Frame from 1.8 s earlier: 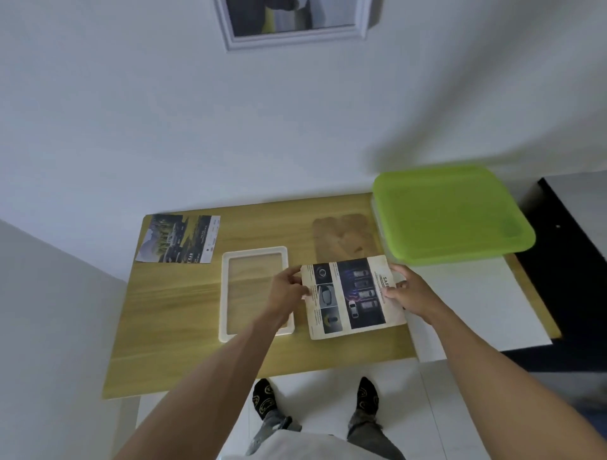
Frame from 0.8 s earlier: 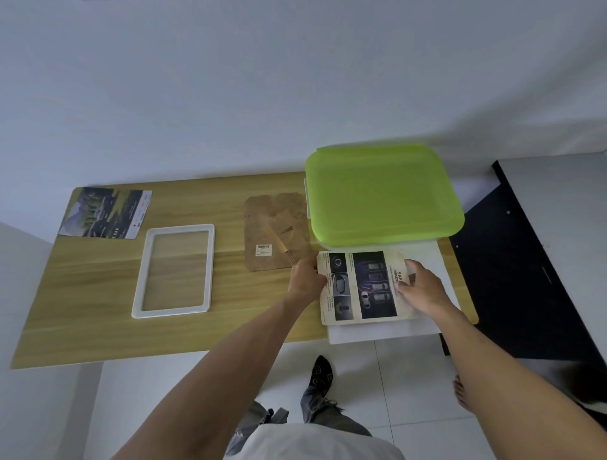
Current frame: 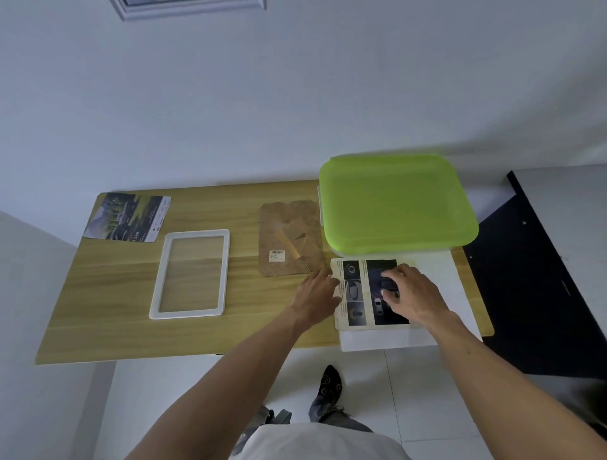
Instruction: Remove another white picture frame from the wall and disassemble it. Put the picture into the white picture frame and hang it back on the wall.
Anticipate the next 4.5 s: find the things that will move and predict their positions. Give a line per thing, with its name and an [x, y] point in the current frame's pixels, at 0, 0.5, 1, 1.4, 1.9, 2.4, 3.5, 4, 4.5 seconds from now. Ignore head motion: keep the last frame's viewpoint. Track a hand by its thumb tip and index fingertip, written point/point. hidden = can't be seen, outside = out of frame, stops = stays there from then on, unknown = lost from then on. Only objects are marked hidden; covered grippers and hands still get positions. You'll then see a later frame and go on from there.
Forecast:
picture of trucks in a mountain landscape: [127, 217] [127, 217] [127, 217] [127, 216] [126, 217] [127, 215] [185, 225] [180, 273] [181, 274]
left hand: [339, 296]/[336, 279] [234, 267]/[232, 251] [139, 246]/[135, 234] [126, 236]/[117, 217] [126, 243]/[123, 226] [106, 220]/[114, 219] [159, 246]/[155, 209] [157, 288]/[161, 257] [163, 288]/[159, 254]
right hand: [385, 292]/[385, 275] [259, 267]/[264, 253] [164, 237]/[171, 223] [135, 239]/[142, 219] [147, 233]/[150, 237] [140, 220]/[134, 213] [208, 239]/[224, 206] [203, 282]/[216, 252] [206, 282]/[219, 249]

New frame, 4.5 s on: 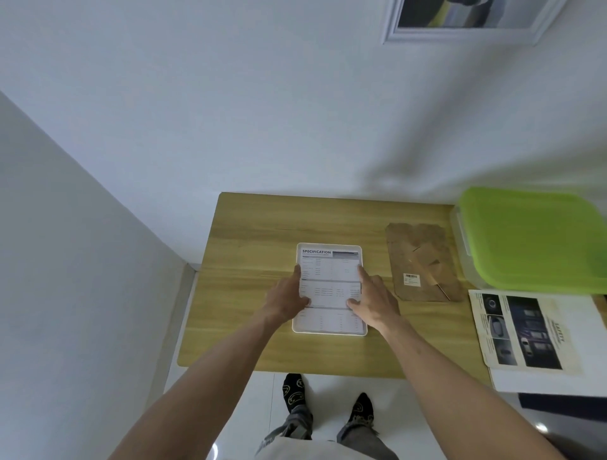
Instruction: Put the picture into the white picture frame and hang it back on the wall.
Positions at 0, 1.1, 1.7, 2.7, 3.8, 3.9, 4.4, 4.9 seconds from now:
brown frame backing board: [423, 262] [423, 262] [422, 261] [335, 270] [331, 283] [330, 286] stops
left hand: [308, 301]/[299, 264] [375, 271]/[362, 248] [414, 270]/[394, 259] [311, 285]/[307, 265] [307, 298]/[301, 288] [305, 301]/[300, 293] [310, 307]/[301, 295] [310, 312]/[302, 257]
right hand: [349, 300]/[360, 266] [409, 279]/[423, 261] [435, 273]/[448, 263] [355, 284]/[367, 263] [348, 297]/[362, 277] [348, 300]/[361, 281] [350, 306]/[363, 285] [350, 307]/[360, 254]

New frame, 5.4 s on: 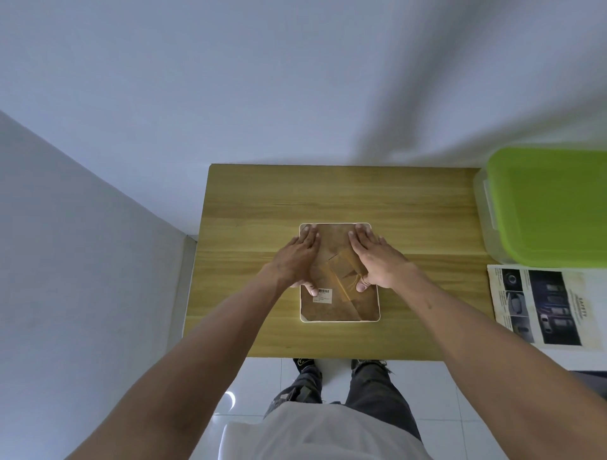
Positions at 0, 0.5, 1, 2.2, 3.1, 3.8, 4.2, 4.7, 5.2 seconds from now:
white rounded picture frame: [339, 272] [338, 273] [363, 248] outside hidden hidden hidden hidden hidden
brown frame backing board: [339, 272] [338, 273] [363, 248] hidden hidden hidden hidden hidden hidden
left hand: [318, 294]/[316, 227] [323, 293]/[294, 241] [339, 236]/[339, 226] outside unknown
right hand: [358, 288]/[353, 227] [354, 286]/[364, 249] [391, 230]/[403, 223] outside unknown

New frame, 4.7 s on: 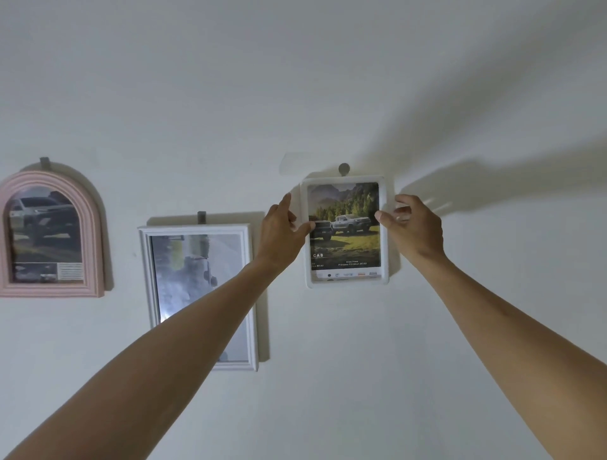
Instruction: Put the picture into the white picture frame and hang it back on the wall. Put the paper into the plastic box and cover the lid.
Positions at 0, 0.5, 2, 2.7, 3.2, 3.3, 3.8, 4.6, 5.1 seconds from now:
left hand: [312, 221]/[289, 193] [316, 304]/[293, 285] outside outside outside outside outside outside outside
right hand: [377, 211]/[396, 199] [384, 298]/[397, 287] outside outside outside outside outside outside outside

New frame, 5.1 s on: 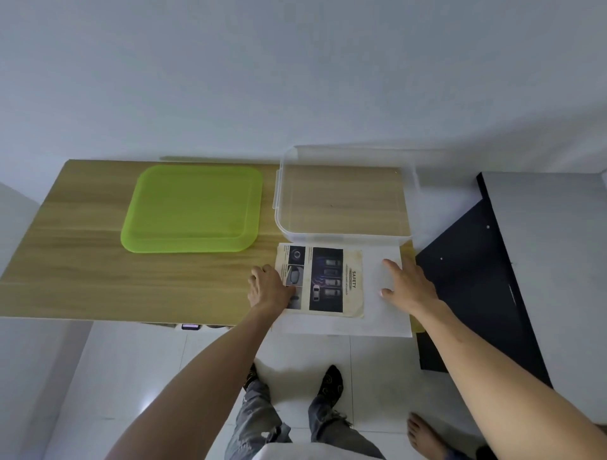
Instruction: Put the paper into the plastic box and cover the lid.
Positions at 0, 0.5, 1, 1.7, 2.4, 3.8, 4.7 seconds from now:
yellowed car safety brochure page: [321, 280] [326, 284] [321, 290] [304, 255] [329, 184] [332, 199] [328, 199]
white paper sheet: [365, 294] [368, 300] [363, 307] [351, 279] [368, 192] [357, 206] [362, 205]
left hand: [295, 288]/[268, 274] [296, 296]/[283, 292] [287, 302]/[285, 287] [260, 270]/[258, 247] [295, 193]/[294, 178] [335, 212]/[314, 185] [166, 209]/[143, 199]
right hand: [382, 291]/[388, 263] [390, 297]/[407, 270] [394, 300]/[403, 281] [390, 276]/[402, 253] [399, 184]/[406, 169] [349, 210]/[358, 182] [226, 208]/[248, 182]

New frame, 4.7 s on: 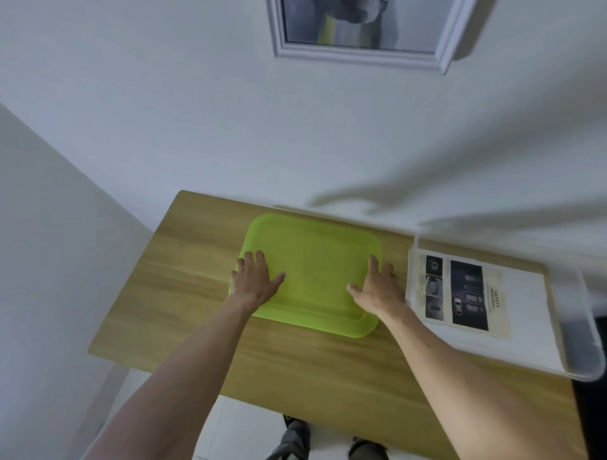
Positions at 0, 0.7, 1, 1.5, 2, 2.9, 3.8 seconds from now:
green plastic lid: [308, 274] [306, 269] [355, 267] [489, 296] [491, 295] [486, 302] [489, 296]
left hand: [284, 273]/[259, 254] [264, 272]/[234, 245] [312, 268]/[278, 238] [449, 296]/[399, 266] [460, 296]/[414, 270] [445, 302]/[408, 285] [479, 296]/[450, 258]
right hand: [349, 285]/[374, 256] [350, 291]/[383, 265] [409, 293]/[434, 271] [563, 326]/[579, 299] [565, 320]/[583, 300] [560, 327]/[573, 312] [526, 301]/[540, 275]

